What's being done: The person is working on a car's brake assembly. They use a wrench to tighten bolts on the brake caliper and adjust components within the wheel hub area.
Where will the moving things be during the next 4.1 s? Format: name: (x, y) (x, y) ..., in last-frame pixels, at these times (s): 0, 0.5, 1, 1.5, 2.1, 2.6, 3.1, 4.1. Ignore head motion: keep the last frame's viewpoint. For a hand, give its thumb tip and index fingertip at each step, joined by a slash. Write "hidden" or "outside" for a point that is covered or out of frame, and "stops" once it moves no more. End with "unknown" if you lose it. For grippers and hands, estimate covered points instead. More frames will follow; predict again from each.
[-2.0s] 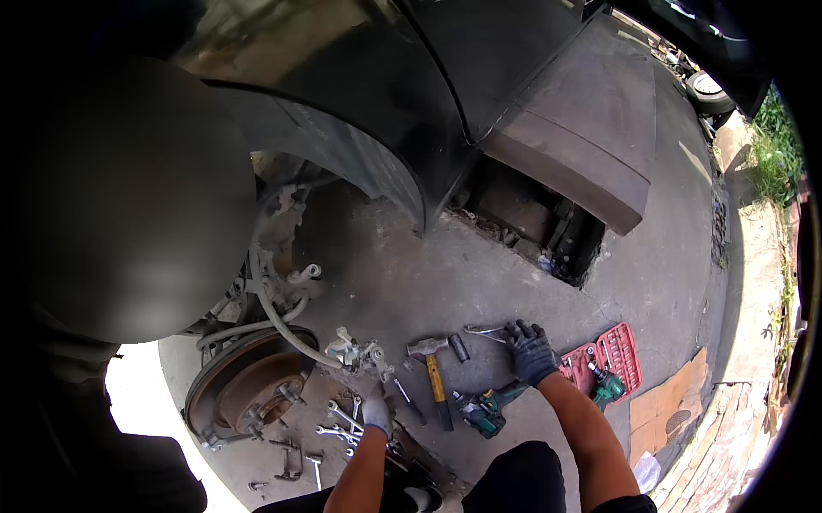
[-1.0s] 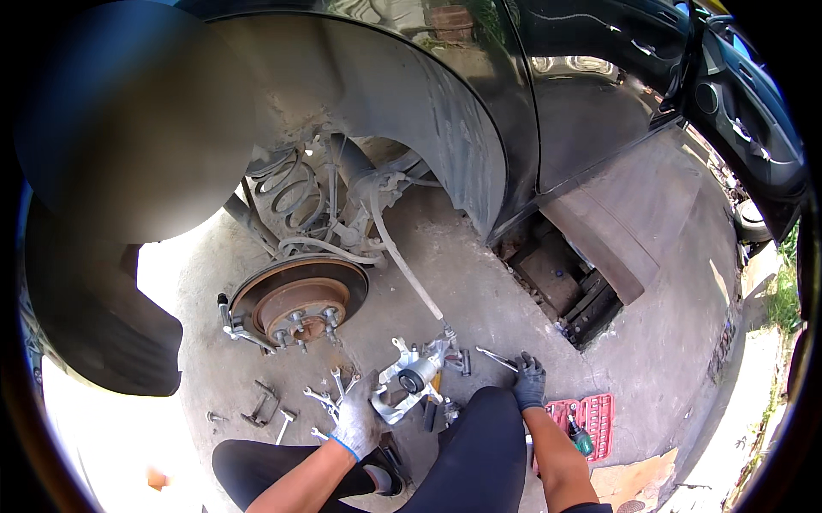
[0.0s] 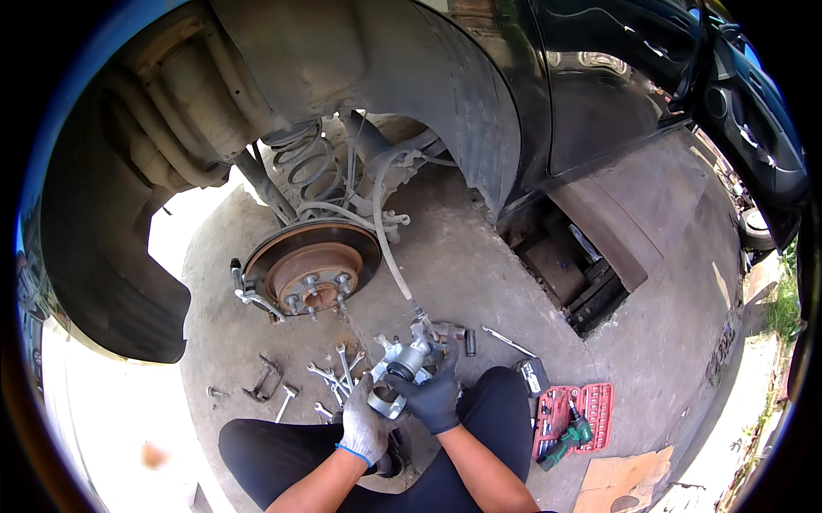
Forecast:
silver brake caliper: (403, 371) (399, 375) (398, 378) (405, 377) (423, 371) (399, 368) (394, 359) (290, 261)
left hand: (366, 377)/(382, 372) (358, 380)/(372, 382) (350, 376)/(364, 382) (356, 377)/(375, 390) (409, 379)/(385, 339) (417, 396)/(378, 320) (412, 380)/(375, 319) (296, 281)/(274, 214)
right hand: (389, 379)/(451, 337) (423, 374)/(427, 321) (436, 362)/(411, 329) (437, 351)/(414, 335) (436, 360)/(425, 333) (397, 374)/(406, 337) (417, 365)/(416, 321) (319, 248)/(310, 225)

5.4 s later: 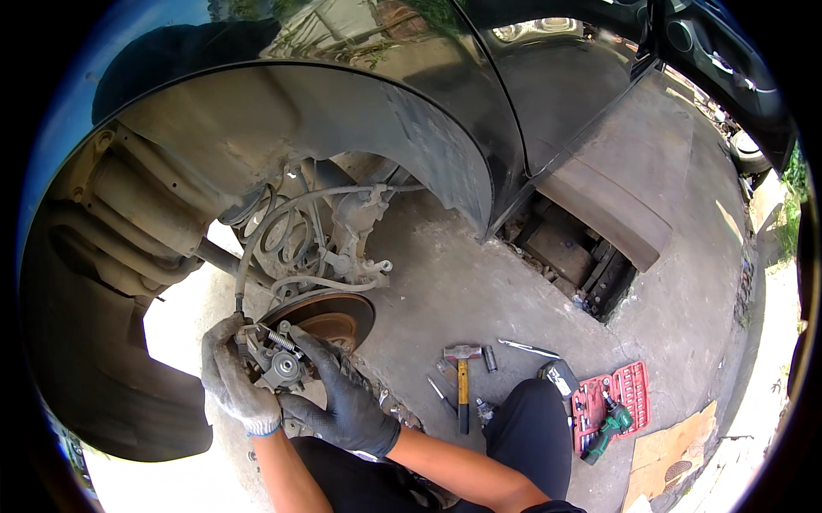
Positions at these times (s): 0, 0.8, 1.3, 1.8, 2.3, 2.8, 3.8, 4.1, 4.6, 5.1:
silver brake caliper: (279, 364) (264, 361) (267, 360) (274, 359) (276, 366) (265, 378) (265, 360) (262, 356) (270, 348) (258, 352)
black-handled screwdriver: (442, 395) (440, 389) (378, 398) (298, 452) (301, 450) (261, 395) (257, 353) (264, 395) (270, 367) (247, 356)
left hand: (215, 347)/(236, 322) (206, 342)/(229, 315) (220, 333)/(241, 310) (237, 318)/(249, 302) (250, 313)/(248, 309) (247, 309)/(255, 286) (302, 381)/(267, 328) (302, 373)/(260, 330) (308, 373)/(268, 308) (299, 378)/(263, 324)
right hand: (288, 396)/(301, 331) (441, 405)/(444, 405) (390, 428)/(393, 418) (323, 474)/(319, 454) (322, 476)/(326, 455) (271, 409)/(279, 384) (265, 391)/(246, 304) (278, 379)/(233, 361) (272, 376)/(257, 360) (259, 368)/(230, 301)

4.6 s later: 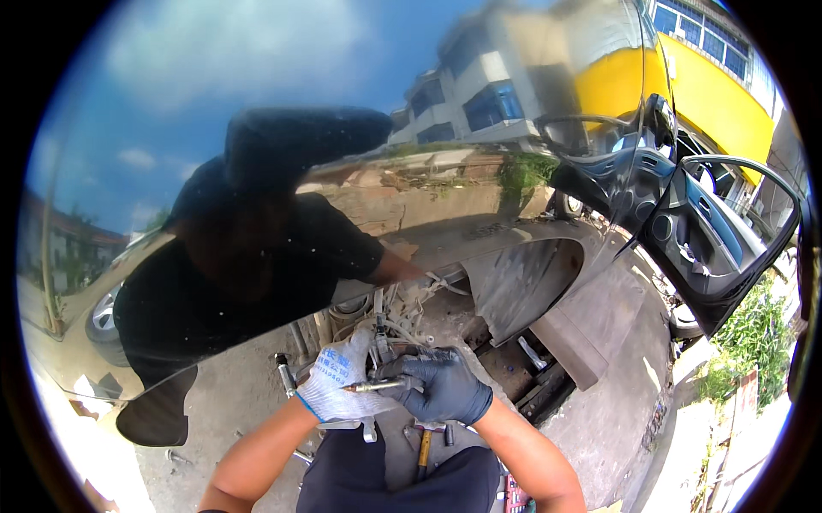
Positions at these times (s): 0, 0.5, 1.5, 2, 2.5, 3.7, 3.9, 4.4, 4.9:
silver brake caliper: (380, 369) (374, 370) (364, 392) (358, 404) (358, 400) (369, 395) (371, 395) (374, 383) (376, 382)
black-handled screwdriver: (392, 383) (385, 370) (382, 358) (369, 345) (371, 342) (372, 341) (375, 340) (427, 392) (409, 399)
left hand: (400, 397)/(372, 337) (392, 400)/(375, 348) (391, 392)/(376, 340) (392, 385)/(376, 344) (397, 392)/(381, 359) (400, 381)/(381, 344) (402, 375)/(385, 343) (400, 378)/(368, 352) (406, 378)/(370, 352)
right hand: (390, 392)/(383, 375) (382, 382)/(393, 322) (377, 376)/(396, 371) (375, 370)/(398, 355) (380, 363)/(400, 353) (378, 360)/(399, 353) (380, 356)/(399, 347) (437, 420)/(438, 392) (423, 438)/(420, 413)

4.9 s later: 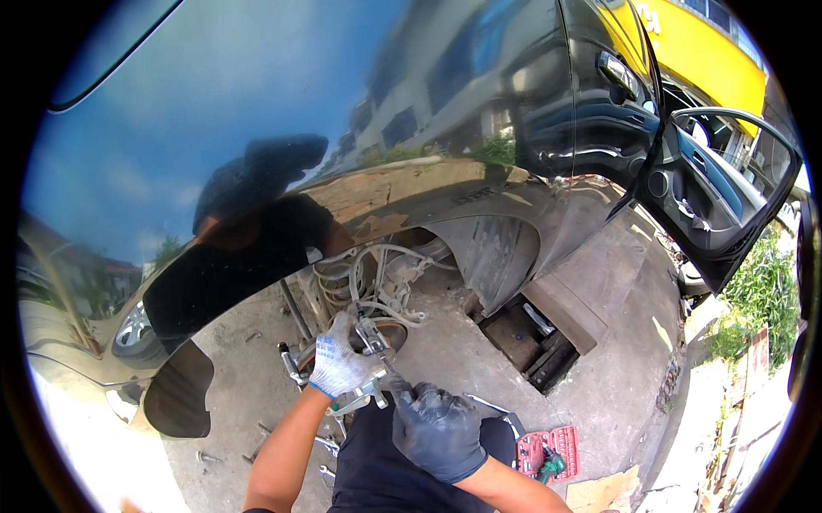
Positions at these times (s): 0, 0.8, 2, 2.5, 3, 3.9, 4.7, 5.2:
silver brake caliper: (367, 359) (367, 353) (362, 337) (352, 354) (374, 389) (413, 397) (460, 427) (426, 428)
black-handled screwdriver: (390, 372) (387, 375) (382, 362) (374, 365) (424, 361) (421, 395) hidden hidden
left hand: (394, 353)/(360, 332) (389, 351)/(361, 329) (381, 343)/(359, 324) (360, 350)/(345, 337) (391, 413)/(364, 368) (430, 411)/(409, 385) (477, 367)/(495, 387) (436, 376)/(449, 361)
right hand: (407, 407)/(401, 384) (389, 410)/(391, 391) (364, 391)/(371, 388) (348, 395)/(355, 385) (407, 401)/(401, 377) (404, 440)/(413, 398) (476, 420)/(458, 411) (426, 393)/(429, 352)

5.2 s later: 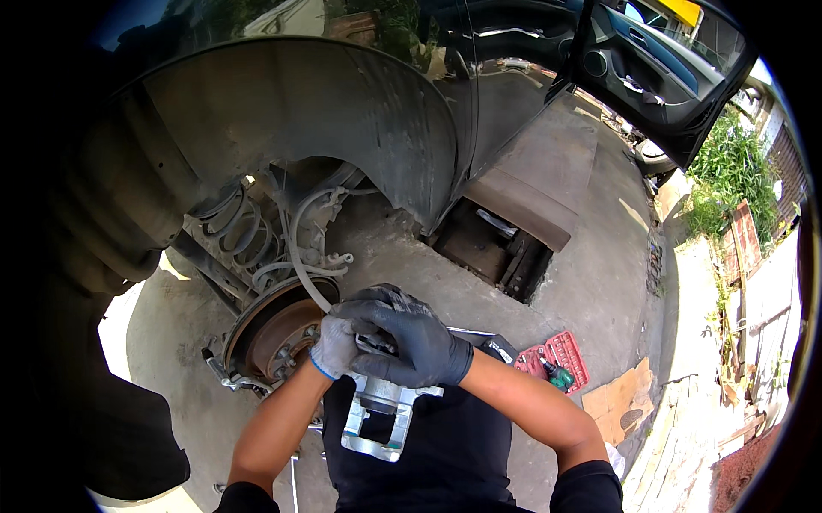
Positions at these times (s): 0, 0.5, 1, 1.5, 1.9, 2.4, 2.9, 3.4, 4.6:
silver brake caliper: (381, 404) (337, 403) (339, 401) (321, 400) (321, 394) (328, 392) (314, 392) (298, 387) (283, 401)
left hand: (378, 331)/(389, 307) (334, 311)/(357, 306) (324, 305)/(356, 315) (285, 342)/(342, 360) (303, 335)/(331, 330) (280, 397)/(296, 347) (248, 376)/(274, 346) (230, 358)/(253, 336) (216, 348)/(257, 332)
right hand: (359, 364)/(345, 308) (284, 348)/(301, 312) (283, 347)/(297, 314) (361, 433)/(351, 361) (303, 413)/(334, 365) (317, 406)/(347, 362) (308, 412)/(336, 361) (296, 410)/(322, 350) (283, 405)/(268, 383)

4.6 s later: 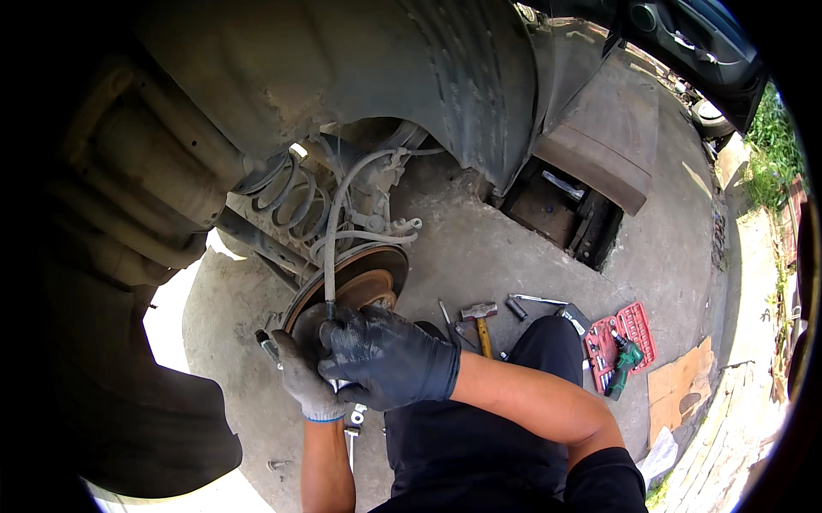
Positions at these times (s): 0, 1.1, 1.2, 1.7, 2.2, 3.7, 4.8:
silver brake caliper: (344, 385) (366, 358) (367, 358) (377, 337) stops
metal slip-joint pliers: (538, 300) (538, 300) (538, 300) (538, 300) (538, 300) (533, 298) (450, 334)
left hand: (268, 332)/(315, 310) (297, 308)/(329, 309) (292, 304)/(328, 308) (299, 291)/(318, 286) (300, 304)/(288, 290) (294, 302)/(313, 293) (300, 298)/(312, 287)
right hand: (344, 390)/(327, 367) (362, 375)/(375, 325) (363, 371)/(376, 324) (380, 352)/(394, 307) (386, 349)/(390, 303) (540, 305)/(539, 297) (468, 360)/(469, 321)

